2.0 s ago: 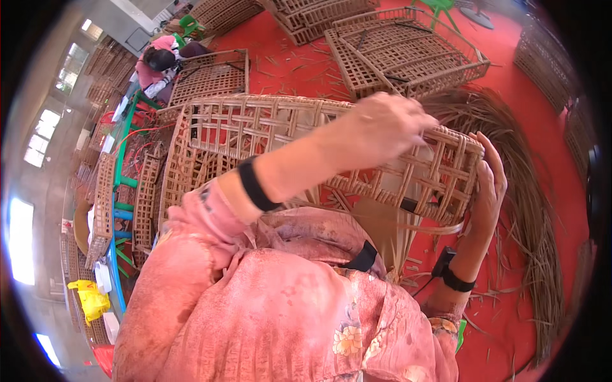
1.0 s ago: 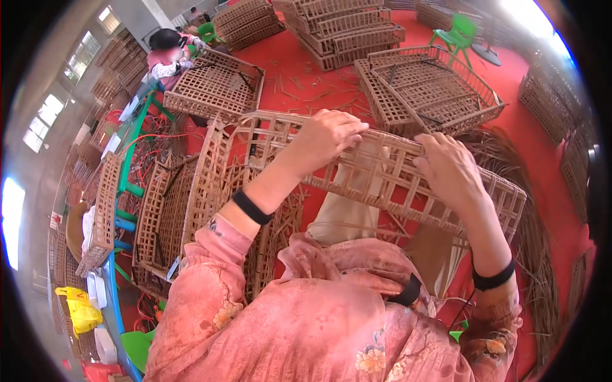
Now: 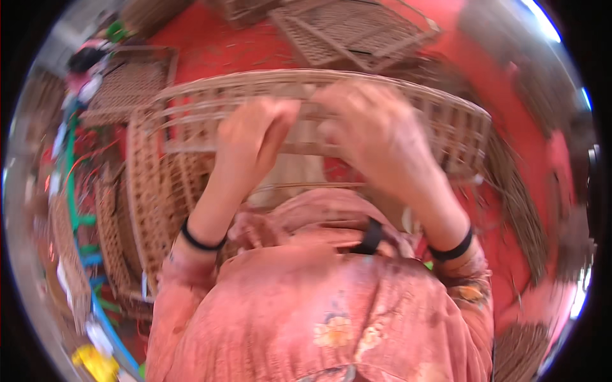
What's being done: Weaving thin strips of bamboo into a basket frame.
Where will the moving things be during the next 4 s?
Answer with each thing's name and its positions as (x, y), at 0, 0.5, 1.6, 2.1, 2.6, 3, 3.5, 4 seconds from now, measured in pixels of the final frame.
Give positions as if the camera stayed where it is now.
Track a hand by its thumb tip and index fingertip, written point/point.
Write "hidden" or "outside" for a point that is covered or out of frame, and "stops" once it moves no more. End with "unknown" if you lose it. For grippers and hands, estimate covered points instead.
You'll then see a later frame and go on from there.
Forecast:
woven lattice basket frame: (316, 117) (316, 117) (316, 117) (316, 117) (316, 117) (316, 117) (320, 104) (327, 110)
long thin bamboo strip: (311, 185) (460, 183) (540, 223) (436, 214) (444, 192) (457, 173) (460, 163) (454, 162)
left hand: (289, 129)/(295, 110) (373, 212)/(377, 198) (466, 239)/(459, 236) (411, 188)/(403, 185) (455, 197)/(451, 194) (455, 174)/(457, 166) (458, 163)/(471, 149) (460, 160)/(472, 146)
right hand: (334, 121)/(327, 104) (402, 206)/(409, 194) (489, 280)/(524, 233) (468, 235)/(472, 231) (471, 205)/(472, 203) (477, 186)/(476, 188) (477, 174)/(473, 172) (466, 164)/(462, 166)

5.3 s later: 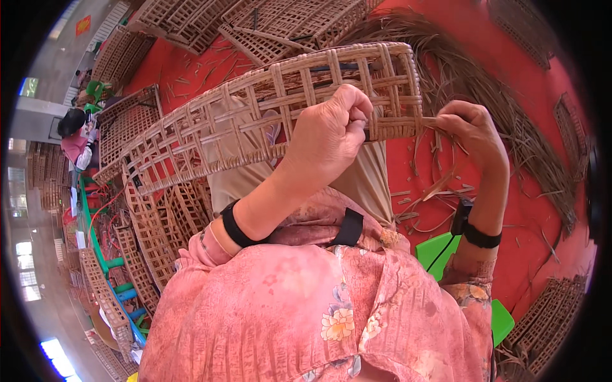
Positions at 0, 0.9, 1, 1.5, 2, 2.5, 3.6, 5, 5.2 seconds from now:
woven lattice basket frame: (273, 115) (273, 111) (272, 111) (267, 109) (271, 112) (265, 114) (262, 116) (266, 120) (260, 123)
long thin bamboo strip: (426, 121) (438, 120) (439, 120) (440, 122) (431, 124) (433, 125) (424, 130) (171, 179) (169, 181)
left hand: (359, 122)/(361, 110) (313, 133)/(322, 114) (317, 132)/(325, 113) (296, 131)/(297, 119) (272, 143)/(273, 132) (257, 148)/(254, 140) (232, 142)/(235, 135) (96, 222)/(96, 224) (100, 222)/(99, 223)
right hand: (441, 119)/(442, 127) (452, 113)/(452, 120) (450, 112)/(451, 119) (469, 117)/(470, 123) (450, 114)/(452, 118) (462, 114)/(464, 117) (456, 115)/(458, 107) (444, 122)/(446, 109) (379, 146)/(375, 114)

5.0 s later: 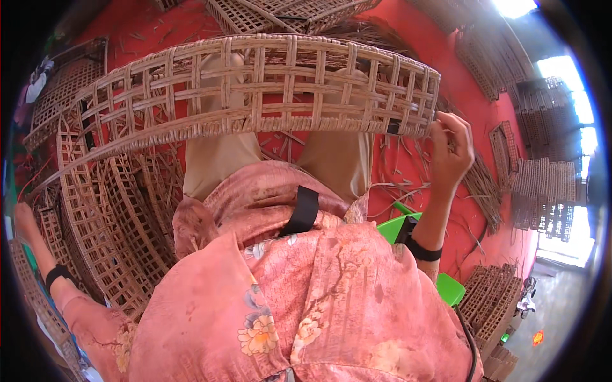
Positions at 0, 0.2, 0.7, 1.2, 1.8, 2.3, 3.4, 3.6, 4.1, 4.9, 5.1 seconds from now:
woven lattice basket frame: (268, 86) (266, 87) (232, 93) (175, 110) (213, 96) (204, 96) (193, 99) (185, 102) (182, 99) (171, 104) (170, 103)
long thin bamboo strip: (105, 150) (100, 154) (82, 158) (97, 243) (319, 167) (295, 139) (265, 125) (256, 123) (242, 123) (233, 137) (230, 136)
right hand: (438, 126)/(443, 118) (384, 133)/(393, 108) (370, 133)/(382, 117) (127, 270)/(130, 258) (391, 197)/(387, 195) (376, 156)/(375, 160) (314, 124)/(308, 124) (295, 117)/(289, 119) (284, 113)/(281, 115) (257, 108)/(258, 111) (254, 105)/(256, 108)

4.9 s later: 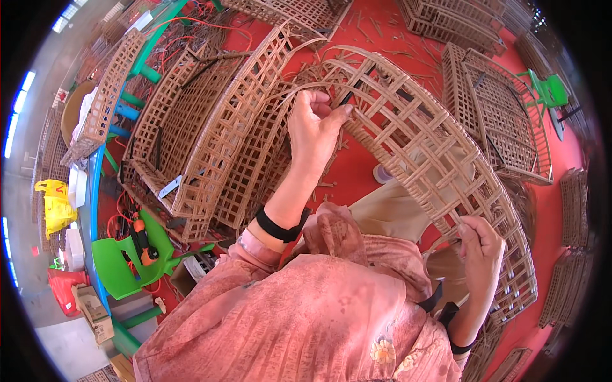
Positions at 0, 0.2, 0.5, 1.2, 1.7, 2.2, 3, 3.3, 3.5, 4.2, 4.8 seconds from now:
woven lattice basket frame: (435, 158) (435, 156) (435, 155) (434, 149) (438, 147) (454, 160) (462, 194) (462, 194) (470, 194) (474, 188) (532, 169)
long thin bamboo strip: (440, 224) (441, 223) (437, 258) (287, 99) (290, 105) (312, 90) (471, 236) (442, 208) (295, 76) hidden hidden
left hand: (347, 109)/(325, 100) (350, 110)/(329, 102) (358, 118)/(357, 99) (346, 107)/(340, 90) (347, 106)/(338, 95) (340, 100)/(345, 96) (325, 91)/(325, 90) (285, 68)/(281, 69) (231, 45)/(225, 46) (424, 187)/(445, 173) (509, 164)/(532, 151)
right hand: (464, 223)/(460, 223) (465, 219)/(461, 219) (466, 226)/(471, 214) (368, 107)/(380, 117) (364, 107)/(377, 117) (357, 111)/(363, 115) (466, 273)/(455, 274) (459, 258)/(464, 251) (444, 239)/(450, 223) (440, 207)/(447, 190) (529, 206)/(545, 193)

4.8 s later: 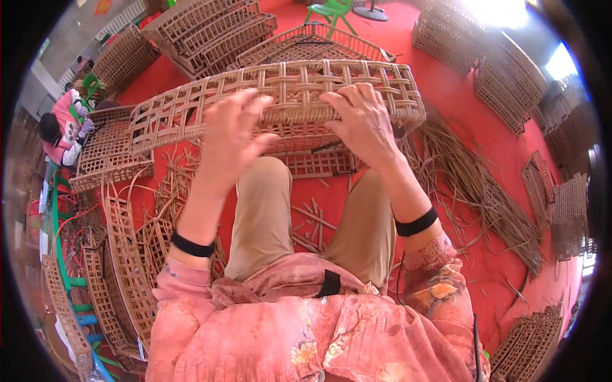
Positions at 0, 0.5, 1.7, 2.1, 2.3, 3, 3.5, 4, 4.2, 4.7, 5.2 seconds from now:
woven lattice basket frame: (287, 105) (296, 98) (276, 131) (261, 136) (264, 133) (225, 142) (213, 138) (196, 150) (207, 145) (243, 133) (231, 119)
left hand: (264, 133)/(262, 101) (288, 127)/(291, 101) (394, 164)/(391, 150) (392, 163)/(390, 149) (376, 166)/(378, 147) (241, 182)/(225, 155) (194, 182)/(184, 168) (172, 188)/(162, 175) (171, 186)/(160, 173) (168, 172)/(155, 155) (148, 155)/(136, 140)
right hand: (331, 123)/(326, 97) (336, 121)/(338, 98) (426, 160)/(432, 138) (428, 161)/(431, 137) (419, 159)/(427, 136) (276, 173)/(270, 149) (206, 182)/(192, 168) (200, 178)/(184, 168) (201, 180)/(187, 167) (468, 126)/(465, 121) (433, 74)/(416, 68)

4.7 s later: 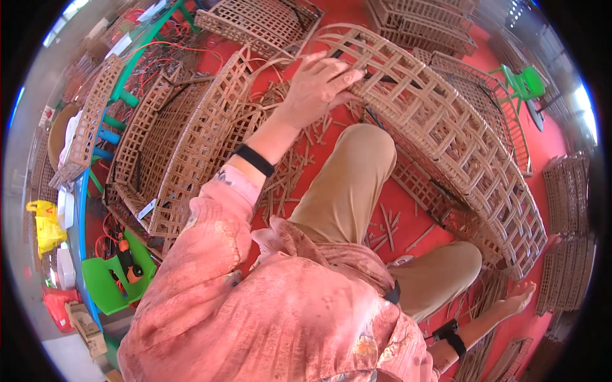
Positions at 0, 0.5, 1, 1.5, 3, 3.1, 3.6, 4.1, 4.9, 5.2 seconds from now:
woven lattice basket frame: (449, 148) (445, 123) (429, 108) (418, 193) (401, 211) (389, 209) (323, 183) (180, 144) (161, 133) (191, 139)
left hand: (353, 99)/(362, 76) (337, 63)/(341, 41) (303, 69)/(295, 48) (339, 202)/(342, 182) (358, 95)/(371, 103) (320, 88)/(337, 91) (162, 150)/(175, 101) (108, 207)/(117, 203) (99, 206)/(87, 207) (259, 105)/(254, 84)
right hand: (535, 288)/(535, 282) (555, 242)/(550, 223) (573, 184)/(562, 162) (504, 235)/(509, 233) (456, 233)/(465, 226) (465, 235)/(472, 226) (531, 211)/(530, 194) (365, 49)/(349, 56) (497, 172)/(485, 167) (496, 217)/(495, 210)

